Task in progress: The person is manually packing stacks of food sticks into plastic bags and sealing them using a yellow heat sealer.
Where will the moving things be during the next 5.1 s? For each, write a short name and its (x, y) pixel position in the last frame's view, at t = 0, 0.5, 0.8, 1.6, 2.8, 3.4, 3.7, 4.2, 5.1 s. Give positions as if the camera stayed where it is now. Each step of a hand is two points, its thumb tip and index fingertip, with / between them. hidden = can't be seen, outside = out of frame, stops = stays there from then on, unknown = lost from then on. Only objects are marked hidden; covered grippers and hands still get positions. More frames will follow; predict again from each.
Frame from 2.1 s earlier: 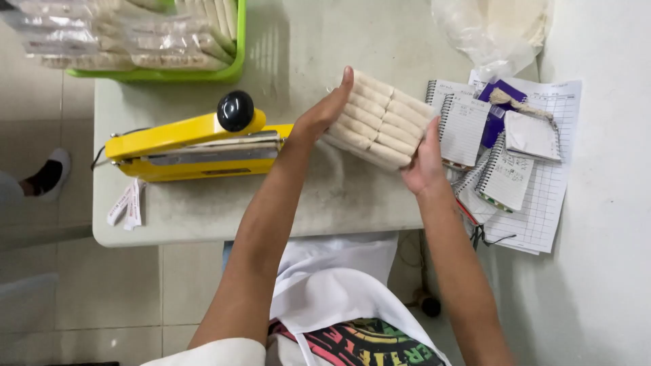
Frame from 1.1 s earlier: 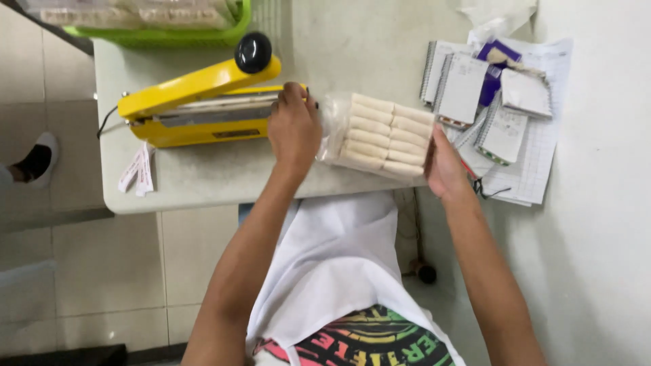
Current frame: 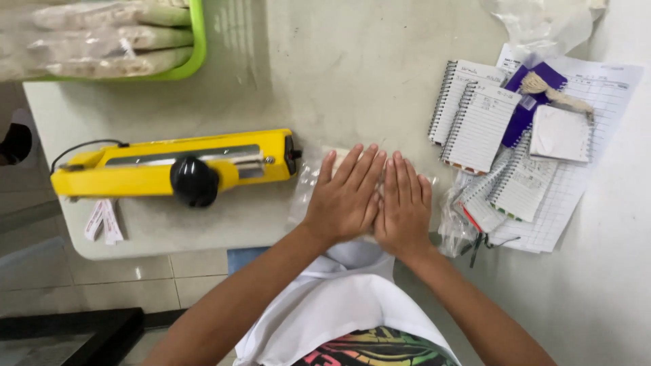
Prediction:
clear bag of food sticks: (374, 195) (374, 195) (374, 195) (374, 195) (358, 209) (232, 291) (206, 283) (191, 285) (203, 277)
left hand: (377, 193)/(386, 154) (401, 232)/(419, 192) (390, 240)/(408, 191) (385, 248)/(408, 206) (291, 213)/(289, 208) (135, 356)/outside (132, 328)/(131, 343) (132, 332)/(138, 336) (134, 308)/(121, 321)
right hand: (380, 197)/(387, 161) (356, 227)/(362, 180) (346, 233)/(342, 190) (365, 250)/(359, 206) (320, 158)/(322, 154) (284, 292)/(289, 280) (233, 308)/(243, 298) (181, 315)/(175, 300) (238, 284)/(234, 289)

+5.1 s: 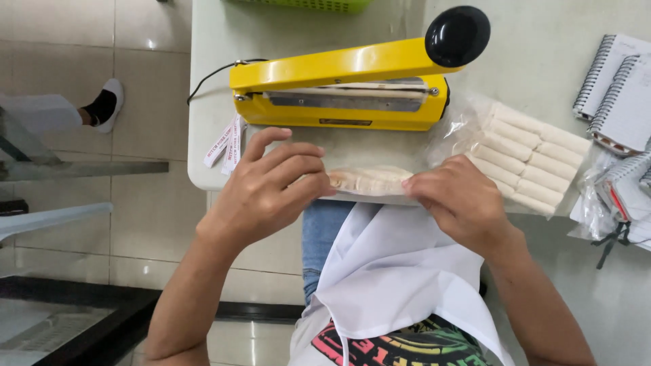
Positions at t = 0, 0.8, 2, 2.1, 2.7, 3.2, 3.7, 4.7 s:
clear bag of food sticks: (370, 182) (357, 182) (397, 166) (372, 157) (341, 146) (339, 146) (337, 147) (370, 172)
left hand: (333, 176)/(317, 187) (334, 181)/(333, 173) (386, 175)/(372, 131) (359, 162)/(345, 125) (324, 146)/(320, 121) (323, 146)/(313, 117) (321, 140)/(322, 123) (359, 194)/(359, 160)
right hand: (416, 189)/(409, 195) (378, 193)/(378, 168) (422, 100)/(427, 96) (397, 89)/(405, 72) (383, 14)/(431, 46) (414, 61)/(429, 83) (416, 64)/(424, 87) (411, 170)/(410, 163)

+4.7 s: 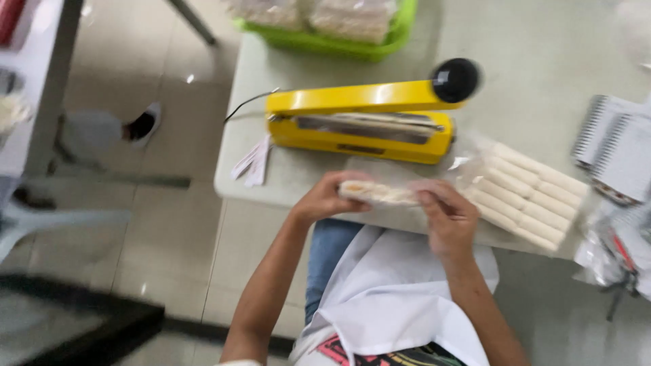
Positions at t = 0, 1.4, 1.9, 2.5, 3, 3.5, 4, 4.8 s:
clear bag of food sticks: (382, 192) (403, 186) (405, 189) (406, 186) (404, 184) (412, 188) stops
small white paper label: hidden (273, 154) (400, 145) (422, 154) (406, 143) (430, 171) (440, 181) (429, 177)
left hand: (371, 213)/(374, 182) (267, 165)/(271, 153) (393, 148)/(396, 140) (417, 162)/(429, 147) (402, 141)/(405, 140) (420, 160)/(411, 167) (440, 182)/(430, 174) (416, 176)/(422, 171)
right hand: (420, 193)/(420, 187) (439, 188)/(435, 185) (431, 187)/(416, 187) (425, 181)/(418, 163) (432, 174)/(422, 165) (429, 176)/(420, 169) (429, 173)/(421, 166) (433, 175)/(426, 165)

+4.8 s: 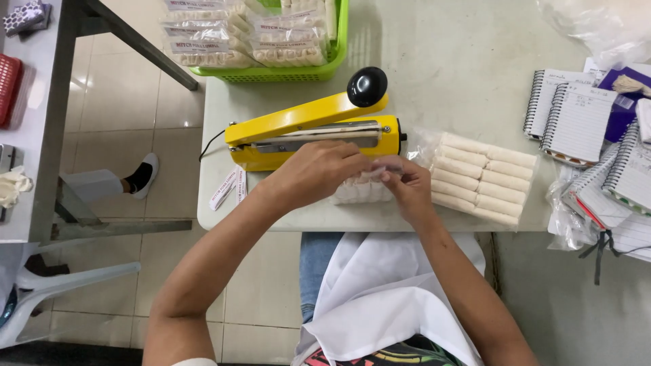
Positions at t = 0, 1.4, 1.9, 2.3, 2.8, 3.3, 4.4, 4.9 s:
clear bag of food sticks: (363, 187) (361, 178) (336, 189) (327, 189) (327, 190) (326, 189) (330, 66) outside
small white paper label: (370, 173) (348, 167) (319, 140) (312, 141) (313, 141) (315, 142) hidden hidden
left hand: (359, 173)/(362, 168) (360, 193)/(350, 186) (319, 159)/(322, 163) (309, 162)/(318, 161) (314, 158)/(318, 163) (315, 158)/(316, 164) (278, 2)/(293, 18) outside
right hand: (377, 170)/(371, 162) (396, 151)/(383, 156) (400, 61)/(404, 73) (359, 88)/(375, 104) (373, 106)/(376, 113) (367, 99)/(375, 108) (552, 203)/(529, 186) (585, 218)/(579, 209)

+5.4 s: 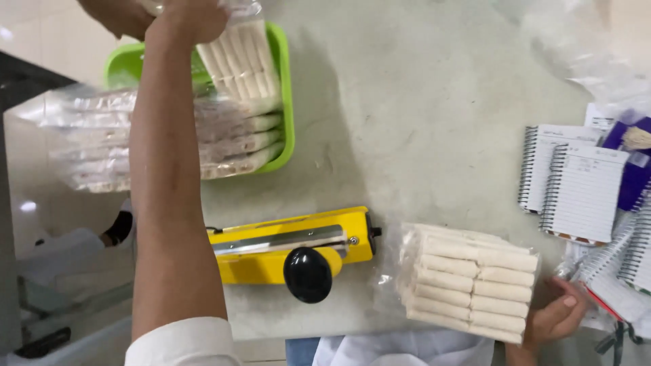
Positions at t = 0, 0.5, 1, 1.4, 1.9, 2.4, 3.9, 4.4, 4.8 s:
clear bag of food sticks: (472, 287) (472, 287) (472, 287) (460, 284) (401, 362) (339, 346) (472, 278) (464, 267) (464, 267)
clear bag of food sticks: hidden hidden hidden hidden (452, 364) (452, 364) (479, 291) hidden hidden
right hand: (573, 297)/(556, 280) (564, 293)/(544, 279) (580, 307)/(575, 293) (416, 240)/(423, 232) outside/(460, 362) outside/(380, 356) (514, 281)/(516, 253) (485, 292)/(495, 255) (476, 287)/(476, 247)

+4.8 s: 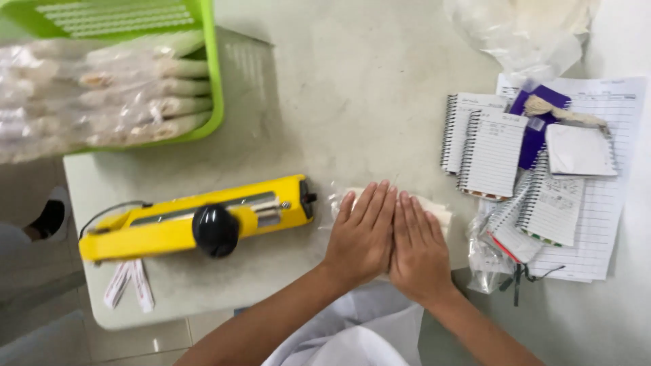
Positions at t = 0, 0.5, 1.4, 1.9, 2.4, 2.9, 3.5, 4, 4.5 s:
clear bag of food sticks: (392, 229) (392, 229) (368, 267) (269, 299) (256, 304) (261, 312) (288, 280) (227, 265) (223, 269)
left hand: (388, 228)/(397, 192) (393, 229)/(397, 193) (297, 296)/(303, 295) (223, 347)/(209, 313) (208, 337)/(202, 331) (210, 335)/(213, 343) (246, 310)/(244, 259) (187, 290)/(189, 251) (176, 296)/(186, 252)
right hand: (396, 240)/(395, 204) (394, 238)/(396, 202) (368, 248)/(373, 243) (298, 313)/(307, 301) (271, 314)/(273, 300) (260, 326)/(258, 321) (277, 224)/(287, 218) (222, 151)/(221, 156) (250, 192)/(276, 204)

